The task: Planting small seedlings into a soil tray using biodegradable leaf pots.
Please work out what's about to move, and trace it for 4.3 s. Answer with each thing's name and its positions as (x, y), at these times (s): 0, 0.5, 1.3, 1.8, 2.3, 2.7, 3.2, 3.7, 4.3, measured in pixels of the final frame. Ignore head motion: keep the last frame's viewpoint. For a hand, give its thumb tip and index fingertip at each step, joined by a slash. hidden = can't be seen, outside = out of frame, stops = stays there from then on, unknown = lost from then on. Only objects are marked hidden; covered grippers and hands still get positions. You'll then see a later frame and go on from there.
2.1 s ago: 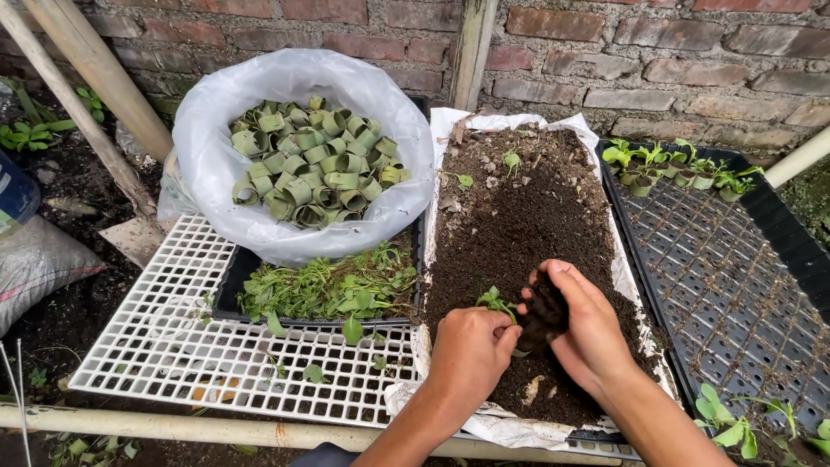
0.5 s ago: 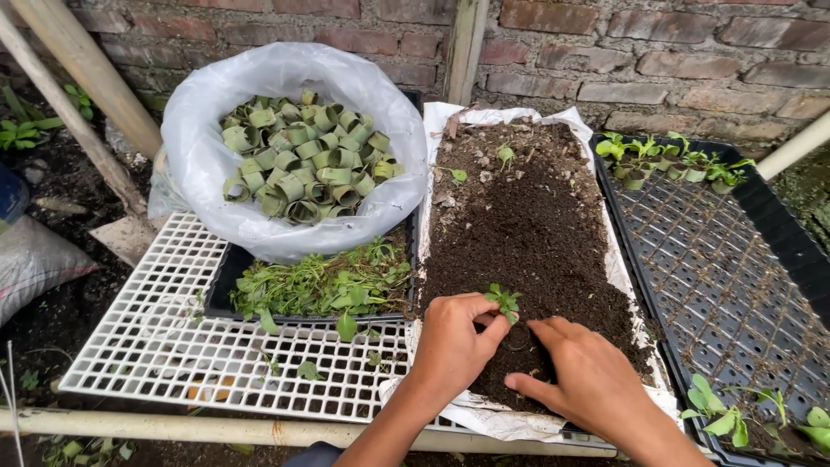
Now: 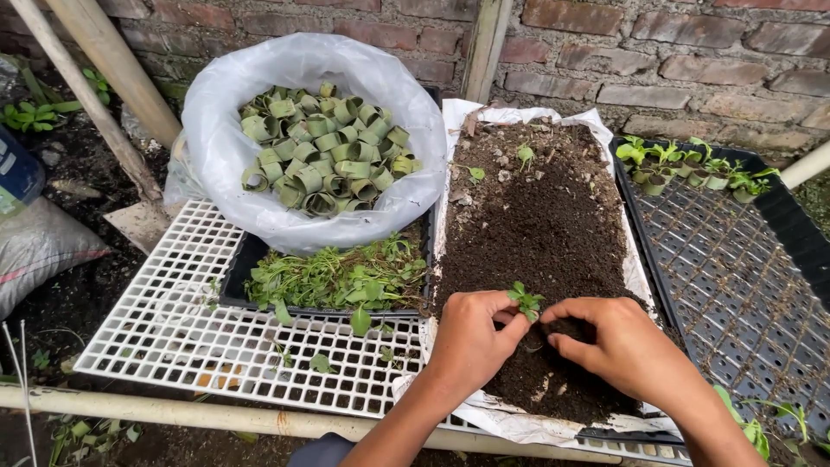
small leafy seedling: (525, 301) (523, 299) (521, 305) (521, 307) (528, 309) (567, 336) outside outside outside
rolled leaf pot with soil: (533, 340) (533, 340) (533, 340) (533, 340) (539, 340) (582, 360) outside outside outside
left hand: (527, 314)/(537, 315) (524, 312)/(536, 306) (519, 314)/(528, 318) (523, 315)/(528, 323) (525, 318)/(541, 319) (580, 346)/(578, 350) outside outside outside
right hand: (554, 341)/(540, 325) (545, 370)/(532, 319) (545, 376)/(527, 330) (553, 369)/(534, 325) (532, 360)/(537, 316) (580, 375)/(583, 327) outside outside outside

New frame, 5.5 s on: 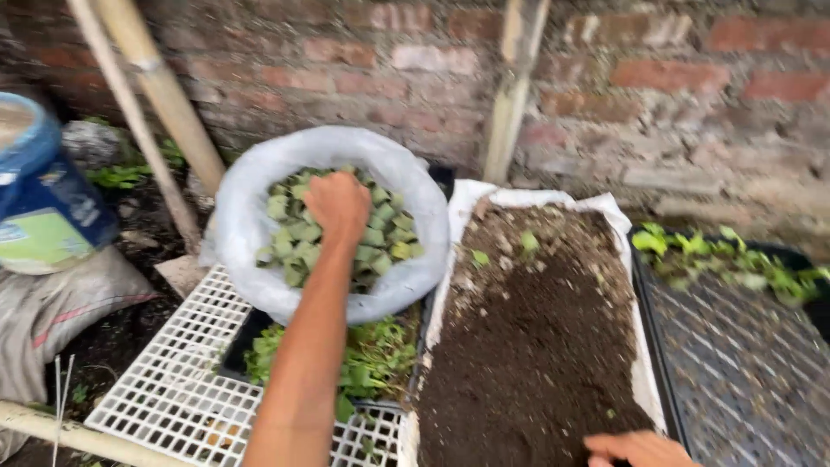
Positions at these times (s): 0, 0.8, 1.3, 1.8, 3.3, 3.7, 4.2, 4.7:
broad-leaved seedling with long root: hidden hidden hidden hidden (469, 453) (505, 411) (451, 365) (440, 358)
left hand: (353, 189)/(351, 199) (513, 402)/(507, 404) (379, 349)/(378, 355) (382, 383)/(382, 398) (462, 399)/(469, 388) (505, 449)/(514, 435) (463, 384)/(466, 380) (456, 374)/(455, 377)
right hand: (588, 447)/(582, 432) outside/(575, 459) outside outside (504, 452)/(503, 454) (519, 458)/outside (545, 446)/(539, 451) (498, 426)/(502, 405)

